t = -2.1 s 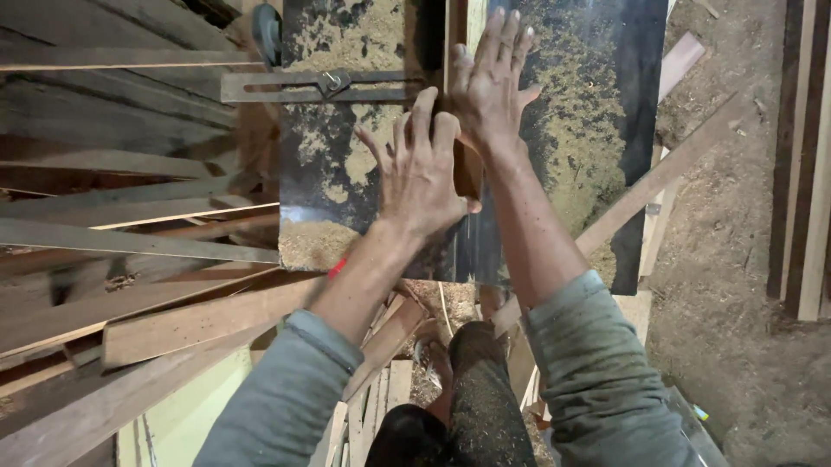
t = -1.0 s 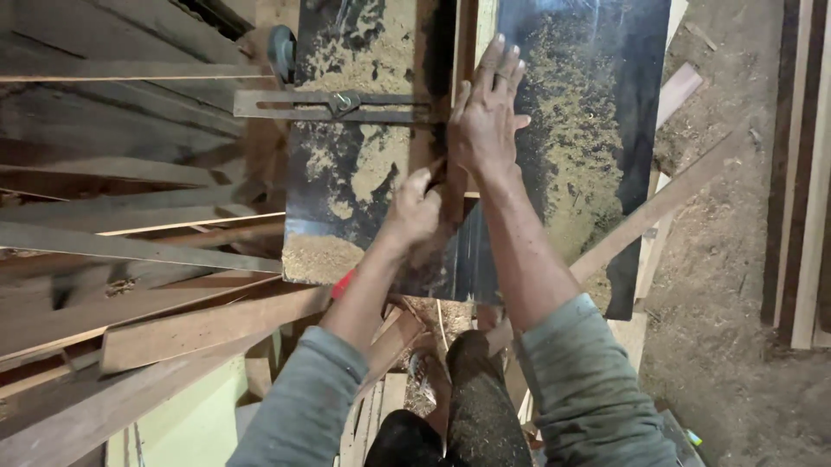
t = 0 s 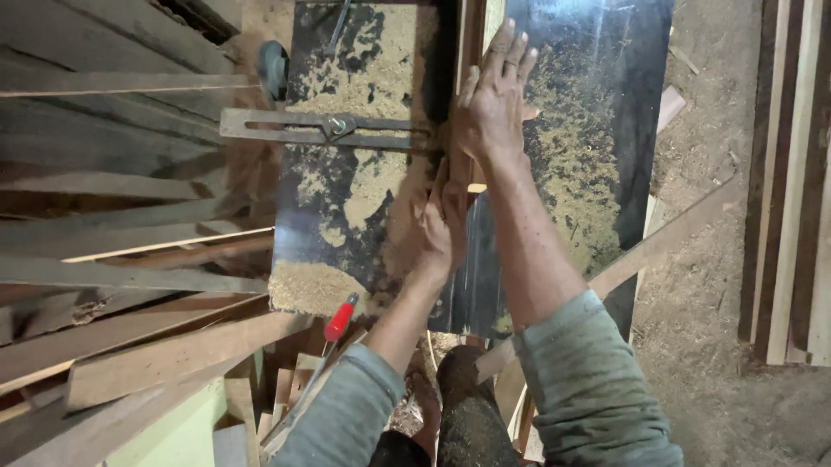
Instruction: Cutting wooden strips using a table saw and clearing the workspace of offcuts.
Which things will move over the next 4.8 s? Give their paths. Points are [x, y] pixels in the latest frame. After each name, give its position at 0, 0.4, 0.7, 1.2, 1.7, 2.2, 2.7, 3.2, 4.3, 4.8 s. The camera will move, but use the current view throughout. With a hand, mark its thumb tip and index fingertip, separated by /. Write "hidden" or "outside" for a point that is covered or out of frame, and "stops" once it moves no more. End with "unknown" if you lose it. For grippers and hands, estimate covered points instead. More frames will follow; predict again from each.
pale yellow wooden board: [486, 58] [487, 38] [487, 36] [487, 25] [488, 17] [488, 7] outside outside hidden outside
left hand: [446, 188]/[446, 164] [447, 185]/[446, 158] [452, 169]/[445, 153] [455, 190]/[445, 164] [453, 172]/[448, 152] [453, 178]/[449, 157] [456, 178]/[450, 160] [457, 182]/[451, 157] [439, 193]/[420, 174] outside
right hand: [477, 67]/[518, 23] [477, 50]/[516, 6] [478, 41]/outside [480, 21]/outside [484, 11]/outside outside outside outside unknown

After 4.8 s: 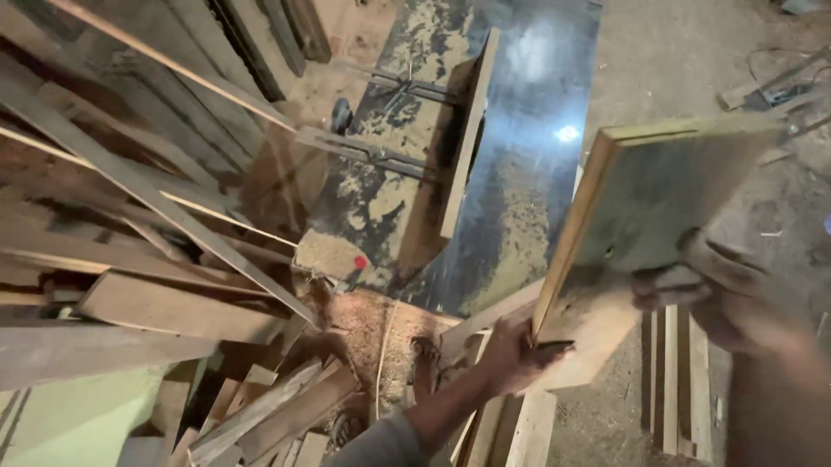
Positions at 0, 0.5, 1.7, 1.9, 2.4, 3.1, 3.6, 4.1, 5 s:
pale yellow wooden board: [643, 240] [480, 299] [453, 251] [455, 244] [460, 230] [464, 212] [465, 204] [468, 184] [473, 168]
notched wooden push stick: [513, 309] [513, 309] [513, 309] [513, 309] [513, 309] [513, 309] [513, 309] [513, 309] [538, 295]
left hand: [567, 357]/[562, 336] [460, 379]/[451, 343] [441, 327]/[426, 324] [443, 315]/[433, 326] [451, 315]/[436, 286] [430, 338]/[455, 286] [432, 320]/[455, 273] [436, 310]/[451, 271] [445, 291]/[459, 247]
right hand: [689, 254]/[659, 253] [464, 306]/[485, 297] [467, 214]/[470, 219] [469, 206]/[472, 212] [473, 192]/[475, 197] [477, 177]/[476, 179] [474, 172]/[469, 174] [466, 197]/[465, 204] [515, 297]/[536, 291]

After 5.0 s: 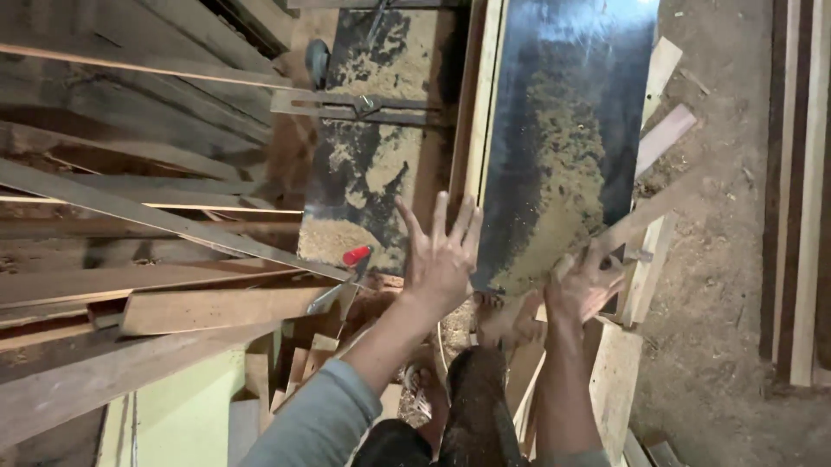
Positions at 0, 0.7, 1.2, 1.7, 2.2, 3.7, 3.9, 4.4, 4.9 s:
pale yellow wooden board: [480, 104] [484, 92] [485, 82] [484, 68] [488, 70] [489, 60] [490, 57] [486, 66] [488, 81]
notched wooden push stick: [600, 249] [565, 187] [565, 187] [565, 187] [565, 187] [565, 202] [563, 206] [556, 210] [566, 195]
left hand: [465, 272]/[476, 216] [460, 254]/[476, 204] [453, 224]/[468, 201] [475, 219]/[469, 191] [475, 204]/[470, 175] [486, 177]/[489, 130] [483, 172]/[487, 127] [490, 159]/[494, 99] [494, 133]/[499, 83]
right hand: [567, 256]/[597, 244] [486, 165]/[492, 159] [482, 144]/[493, 139] [482, 129]/[490, 122] [486, 116]/[495, 110] [552, 236]/[579, 209] [555, 253]/[572, 230] [569, 258]/[571, 223] [579, 248]/[585, 212]

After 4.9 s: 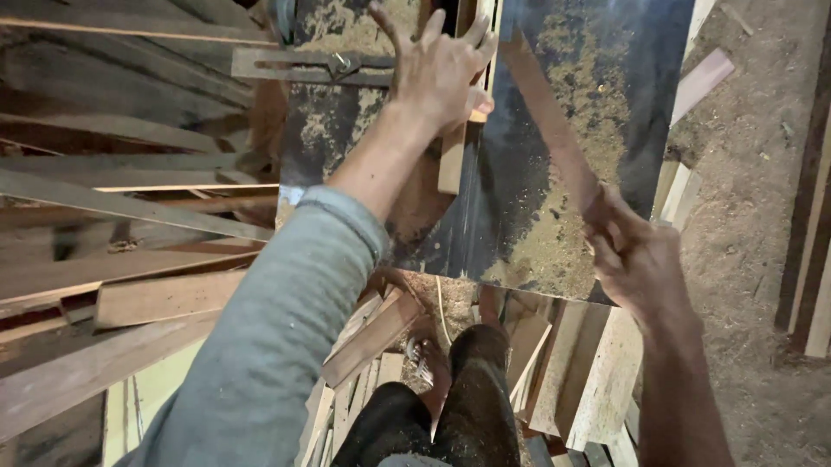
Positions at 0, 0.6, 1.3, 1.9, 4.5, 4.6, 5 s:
pale yellow wooden board: [486, 32] [488, 25] [494, 5] outside hidden outside [819, 65]
notched wooden push stick: [578, 179] [592, 175] [604, 146] [605, 122] [599, 129] [607, 145] [607, 145]
left hand: [493, 101]/[500, 34] [496, 86]/[499, 14] [496, 55]/outside [501, 39]/outside unknown
right hand: [591, 239]/[601, 196] [616, 232]/[620, 184] [637, 210]/[620, 158] [642, 179]/[625, 147] [588, 173]/[622, 154] [606, 149]/[649, 128] [802, 101]/[813, 75]

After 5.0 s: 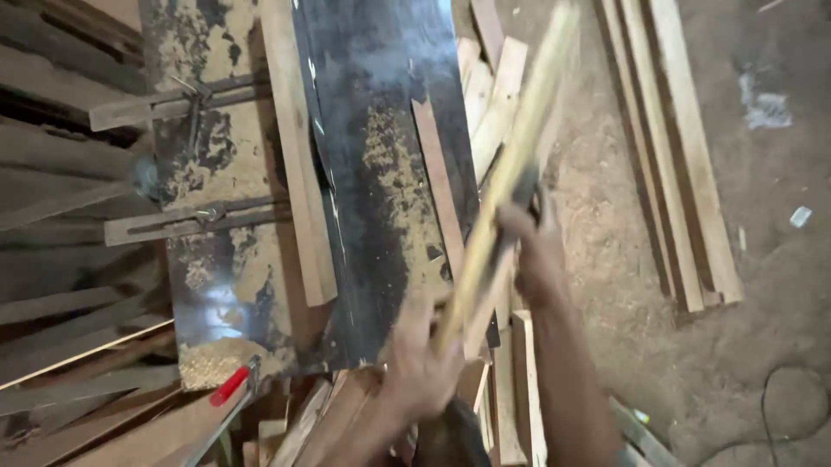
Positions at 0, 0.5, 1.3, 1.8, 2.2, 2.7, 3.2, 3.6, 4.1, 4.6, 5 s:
pale yellow wooden board: [509, 182] [482, 450] outside outside outside outside outside outside outside outside outside
left hand: [458, 332]/[457, 302] outside/[443, 444] outside outside outside outside outside outside outside outside outside
right hand: [502, 210]/[527, 174] outside/[484, 419] outside outside outside outside outside outside outside [402, 465]/[405, 458] outside

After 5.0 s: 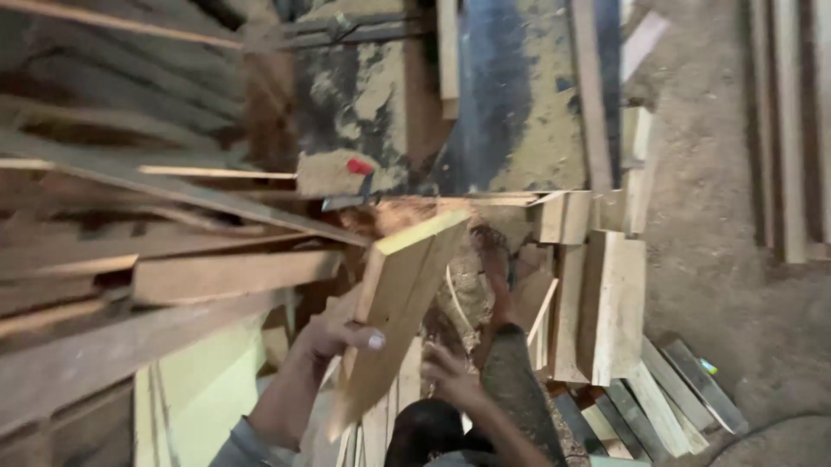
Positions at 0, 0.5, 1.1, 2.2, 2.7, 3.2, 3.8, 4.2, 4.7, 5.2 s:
pale yellow wooden board: [393, 311] [639, 307] [631, 70] hidden hidden hidden hidden hidden hidden hidden
brown wooden board: hidden hidden hidden [519, 320] [574, 364] [694, 342] [567, 359] [563, 295] [479, 156] [479, 136]
left hand: [386, 342]/[414, 274] [672, 275]/[639, 242] [631, 167]/[628, 156] [595, 176]/[594, 148] [624, 176]/[619, 153] [623, 395]/[630, 360] [492, 386]/[531, 361] [516, 363]/[499, 299] [510, 309]/[465, 248] [509, 292]/[466, 249]
right hand: [427, 383]/[425, 354] [641, 361]/[626, 375] [653, 118]/[654, 133] [523, 328]/[521, 322] [590, 380]/[590, 374] [705, 370]/[692, 353] [553, 395]/[558, 348] [576, 312]/[573, 291] [475, 144]/[485, 148] [481, 85]/[466, 120]

